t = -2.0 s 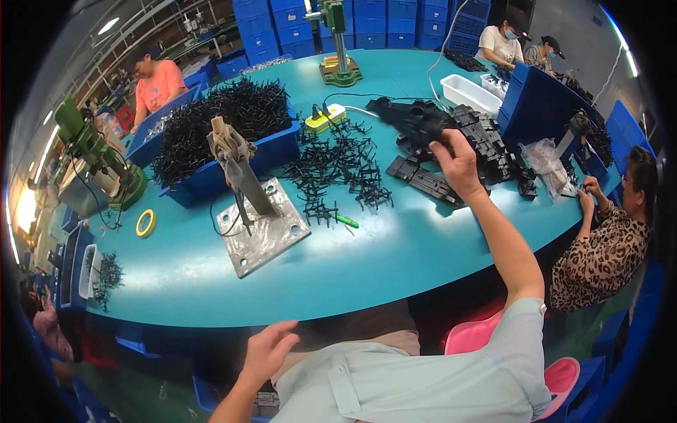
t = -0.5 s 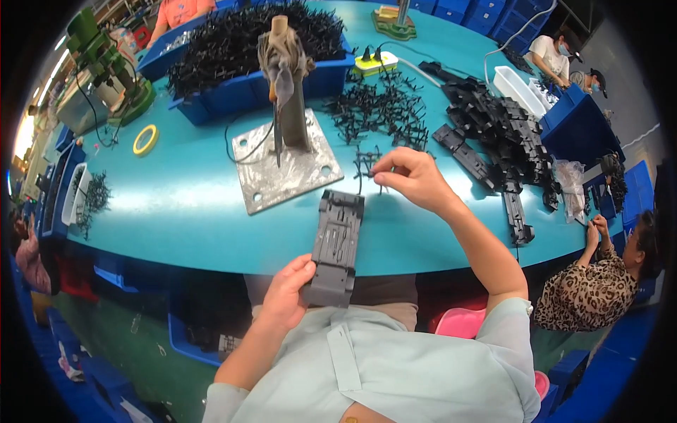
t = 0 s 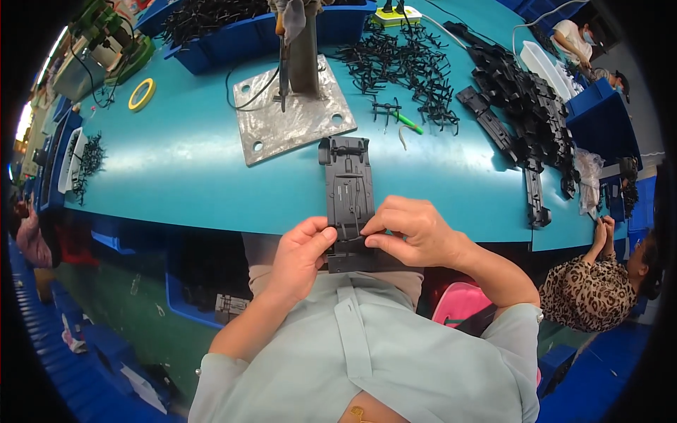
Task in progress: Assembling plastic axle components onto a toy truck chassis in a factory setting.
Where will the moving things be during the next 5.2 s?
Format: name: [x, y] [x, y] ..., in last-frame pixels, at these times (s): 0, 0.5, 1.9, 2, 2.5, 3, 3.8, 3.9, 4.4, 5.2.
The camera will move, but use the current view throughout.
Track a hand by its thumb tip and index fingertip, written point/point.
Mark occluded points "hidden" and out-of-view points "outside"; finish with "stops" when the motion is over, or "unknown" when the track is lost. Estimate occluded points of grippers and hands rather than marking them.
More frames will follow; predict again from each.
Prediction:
black plastic toy truck chassis: [348, 204] [344, 213] [339, 184] [337, 183] [330, 187] [391, 177] [362, 172] [353, 174] [332, 151] [315, 124]
small black plastic axle piece: [350, 239] [344, 253] [346, 239] [344, 239] [339, 244] hidden hidden hidden [311, 168] [295, 133]
left hand: [330, 229]/[338, 222] [327, 238]/[335, 236] [333, 240]/[330, 228] [334, 241]/[329, 228] [332, 250]/[326, 239] [349, 226]/[345, 203] [311, 189]/[300, 167] [298, 188]/[304, 180] [271, 165]/[295, 163] [255, 119]/[273, 126]
right hand: [374, 241]/[374, 235] [364, 256]/[363, 250] [358, 231]/[366, 237] [358, 230]/[366, 236] [352, 233]/[362, 238] [368, 222]/[369, 197] [365, 181]/[347, 182] [354, 180]/[336, 185] [337, 149]/[312, 163] [321, 116]/[293, 132]

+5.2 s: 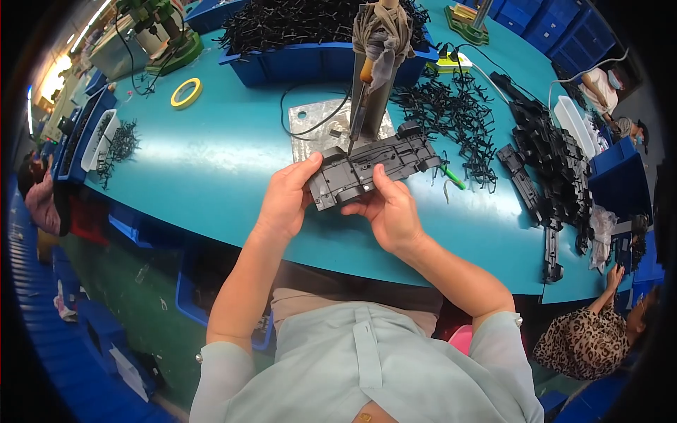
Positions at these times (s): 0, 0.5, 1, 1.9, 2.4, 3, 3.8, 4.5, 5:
black plastic toy truck chassis: [372, 167] [372, 165] [372, 164] [372, 166] [372, 164] [370, 162] [363, 158] stops
small black plastic axle piece: [354, 174] [354, 172] [353, 172] [354, 172] [353, 172] [351, 169] [342, 163] stops
left hand: [314, 152]/[329, 160] [313, 148]/[328, 157] [313, 146]/[328, 153] [316, 146]/[330, 156] [313, 147]/[328, 156] [312, 147]/[326, 156] [305, 140]/[321, 147] stops

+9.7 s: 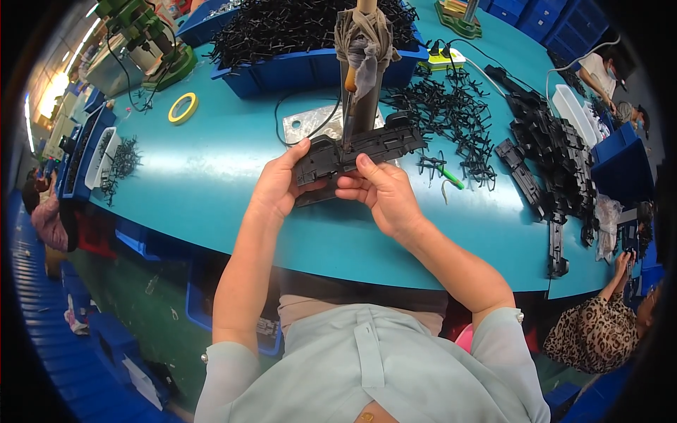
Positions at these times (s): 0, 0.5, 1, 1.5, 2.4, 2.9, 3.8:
black plastic toy truck chassis: [358, 152] [357, 152] [358, 152] [357, 151] [398, 219] [359, 272] [356, 298]
small black plastic axle piece: [337, 158] [338, 157] [338, 157] [337, 156] [348, 210] [355, 244] [355, 289]
left hand: [305, 139]/[317, 147] [305, 139]/[316, 147] [303, 139]/[316, 148] [305, 140]/[316, 149] [321, 214]/[324, 208] [321, 216]/[339, 218] [338, 267]/[344, 268]

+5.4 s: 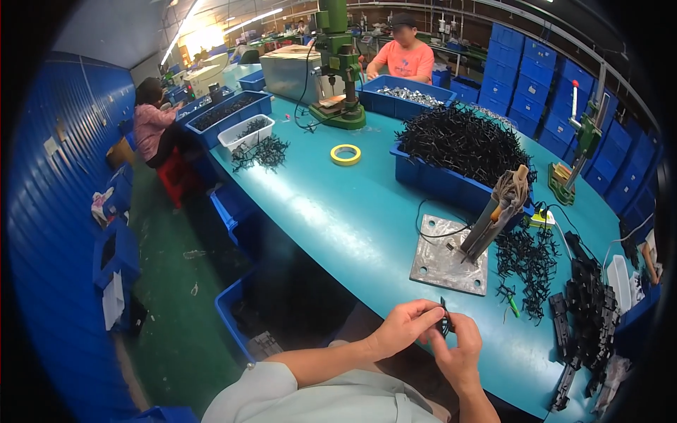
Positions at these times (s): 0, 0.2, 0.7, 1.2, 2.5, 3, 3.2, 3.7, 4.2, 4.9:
black plastic toy truck chassis: [444, 323] [442, 344] [436, 335] [434, 323] [436, 307] [436, 307] [437, 307] [438, 307] [430, 306] [430, 303]
small black plastic axle piece: hidden hidden [441, 314] [442, 306] [451, 288] [451, 286] [452, 287] [452, 286] [441, 286] [441, 280]
left hand: [439, 314]/[444, 310] [438, 317]/[444, 297] [429, 300]/[429, 305] [434, 282]/[435, 287] [445, 260]/[448, 270] [447, 259]/[450, 271] [447, 259]/[450, 271] [447, 258]/[451, 270] [432, 259]/[443, 271] [431, 252]/[441, 265]
right hand: [433, 332]/[448, 314] [461, 321]/[458, 316] [462, 307]/[453, 304] [465, 300]/[459, 298] [475, 283]/[467, 284] [477, 282]/[468, 285] [477, 282]/[468, 286] [477, 283]/[468, 285] [467, 279]/[456, 281] [468, 273]/[456, 275]

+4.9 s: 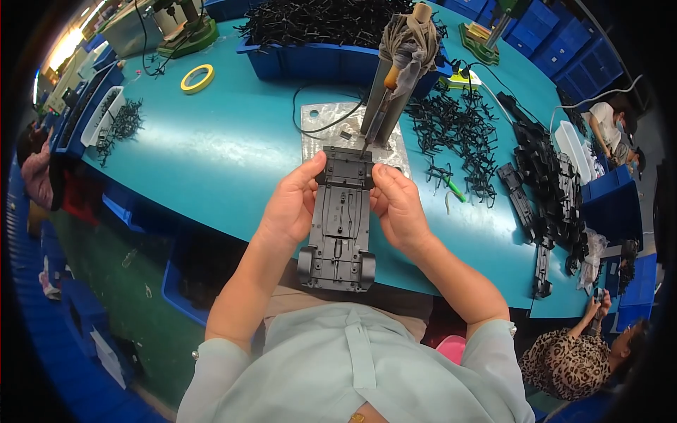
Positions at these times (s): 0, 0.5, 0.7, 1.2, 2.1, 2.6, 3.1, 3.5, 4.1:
black plastic toy truck chassis: [342, 219] [342, 216] [342, 215] [341, 218] [341, 218] [342, 218] [341, 218] [342, 223] [328, 263]
left hand: [317, 154]/[339, 165] [319, 150]/[340, 161] [320, 149]/[340, 162] [320, 151]/[341, 163] [317, 152]/[339, 164] [316, 152]/[340, 164] [317, 151]/[342, 165] [316, 160]/[340, 171] [310, 216]/[311, 224]
right hand: [378, 166]/[363, 172] [380, 163]/[366, 172] [381, 164]/[366, 171] [379, 167]/[366, 175] [379, 165]/[363, 175] [380, 164]/[364, 175] [380, 164]/[364, 175] [377, 170]/[362, 178] [349, 212]/[350, 225]

